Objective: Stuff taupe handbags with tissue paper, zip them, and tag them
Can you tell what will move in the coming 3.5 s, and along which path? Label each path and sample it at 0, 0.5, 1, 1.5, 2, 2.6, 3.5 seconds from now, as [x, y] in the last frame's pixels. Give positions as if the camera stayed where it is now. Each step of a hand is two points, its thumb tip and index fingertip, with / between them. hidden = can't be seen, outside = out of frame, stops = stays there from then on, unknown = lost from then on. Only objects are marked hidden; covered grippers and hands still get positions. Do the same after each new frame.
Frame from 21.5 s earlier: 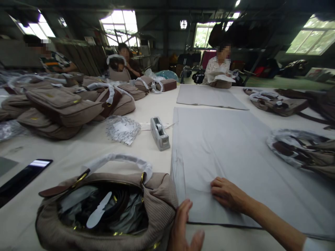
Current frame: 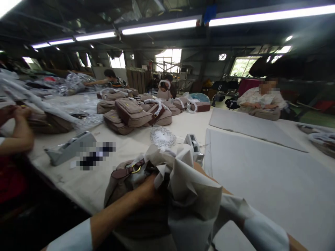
taupe corduroy handbag: [144, 206] [151, 203] [154, 215] [154, 214] [162, 207] [163, 206] [160, 209]
grey tissue paper sheet: [188, 192] [168, 165] [176, 185] [160, 199] [161, 193] [164, 193] [167, 194]
left hand: [172, 193]/[174, 176] [172, 183]/[171, 180] [187, 202]/[193, 196] [134, 222]/[128, 207] [131, 215]/[138, 195] [133, 212]/[131, 200] [139, 205]/[133, 208]

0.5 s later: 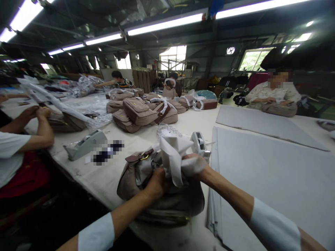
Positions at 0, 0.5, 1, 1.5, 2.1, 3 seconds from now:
taupe corduroy handbag: [160, 195] [163, 206] [163, 206] [170, 200] [171, 199] [168, 202]
grey tissue paper sheet: [175, 160] [183, 180] [168, 193] [169, 187] [172, 188] [174, 188]
left hand: [179, 177]/[178, 175] [194, 197]/[200, 190] [144, 212]/[139, 199] [142, 206]/[147, 188] [143, 204]/[141, 192] [148, 197]/[143, 199]

